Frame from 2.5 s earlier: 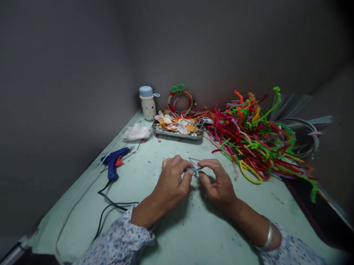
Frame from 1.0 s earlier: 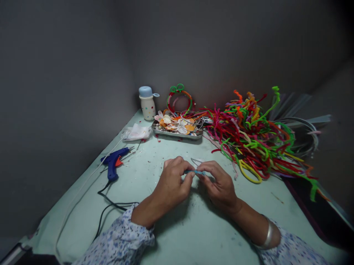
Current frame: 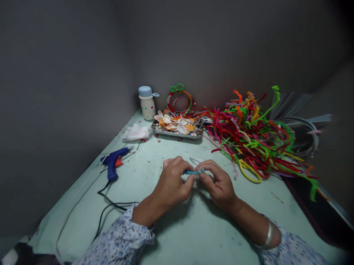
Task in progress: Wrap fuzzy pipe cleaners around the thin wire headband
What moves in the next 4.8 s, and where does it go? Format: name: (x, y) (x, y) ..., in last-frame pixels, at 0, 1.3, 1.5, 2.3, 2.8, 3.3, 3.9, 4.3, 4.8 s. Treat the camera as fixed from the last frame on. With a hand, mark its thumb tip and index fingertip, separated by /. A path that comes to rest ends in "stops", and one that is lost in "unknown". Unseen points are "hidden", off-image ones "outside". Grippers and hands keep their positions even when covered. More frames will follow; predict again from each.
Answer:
right hand: (201, 173)/(198, 173) (201, 176)/(197, 171) (201, 175)/(198, 169) (200, 173)/(196, 169) (200, 173)/(196, 170) (200, 173)/(197, 173) (200, 173)/(197, 174) (200, 173)/(197, 175) (203, 172)/(198, 164)

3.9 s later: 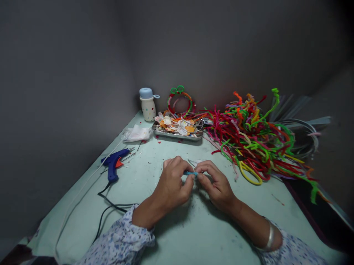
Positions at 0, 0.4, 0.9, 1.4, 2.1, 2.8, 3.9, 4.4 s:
right hand: (200, 175)/(196, 175) (200, 175)/(197, 177) (202, 174)/(198, 165) (201, 176)/(197, 169) (201, 175)/(197, 169) (201, 175)/(197, 172) (202, 175)/(197, 176) (202, 175)/(201, 173)

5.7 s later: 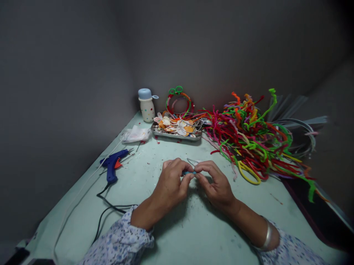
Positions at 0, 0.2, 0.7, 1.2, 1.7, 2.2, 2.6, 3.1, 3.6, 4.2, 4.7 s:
right hand: (199, 174)/(196, 171) (198, 175)/(195, 172) (198, 175)/(194, 172) (199, 176)/(194, 173) (198, 174)/(197, 166) (200, 173)/(196, 167) (199, 174)/(197, 168) (200, 173)/(199, 166) (199, 167)/(194, 171) (198, 168)/(195, 174) (197, 168)/(194, 175)

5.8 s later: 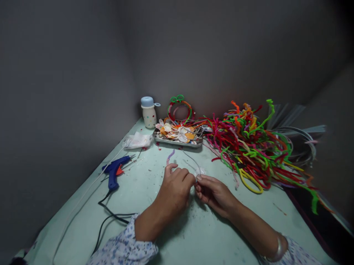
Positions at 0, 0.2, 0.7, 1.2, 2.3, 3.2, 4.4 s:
left hand: (187, 184)/(194, 186) (189, 184)/(194, 186) (190, 176)/(187, 162) (184, 165)/(186, 168) (184, 167)/(189, 165) (184, 165)/(188, 168) (191, 176)/(198, 174)
right hand: (197, 178)/(199, 183) (197, 177)/(200, 183) (203, 173)/(204, 176) (202, 173)/(204, 176) (205, 171)/(203, 174) (205, 169)/(203, 176) (201, 175)/(201, 185)

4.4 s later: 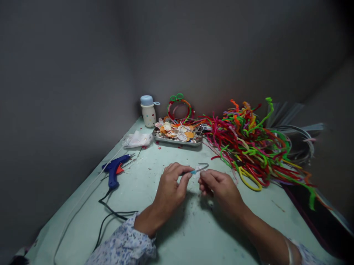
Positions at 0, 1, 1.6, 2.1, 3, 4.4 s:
thin wire headband: (195, 170) (196, 174) (194, 152) (194, 151) (195, 147) (183, 153)
blue pipe cleaner: (193, 172) (195, 176) (203, 152) (201, 154) (203, 149) (179, 154)
left hand: (191, 174)/(197, 172) (193, 177)/(198, 175) (182, 166)/(181, 158) (181, 164)/(181, 163) (185, 166)/(185, 164) (172, 159)/(176, 158)
right hand: (200, 173)/(200, 183) (201, 179)/(197, 174) (213, 158)/(209, 162) (211, 159)/(207, 161) (214, 157)/(209, 161) (253, 127)/(250, 124)

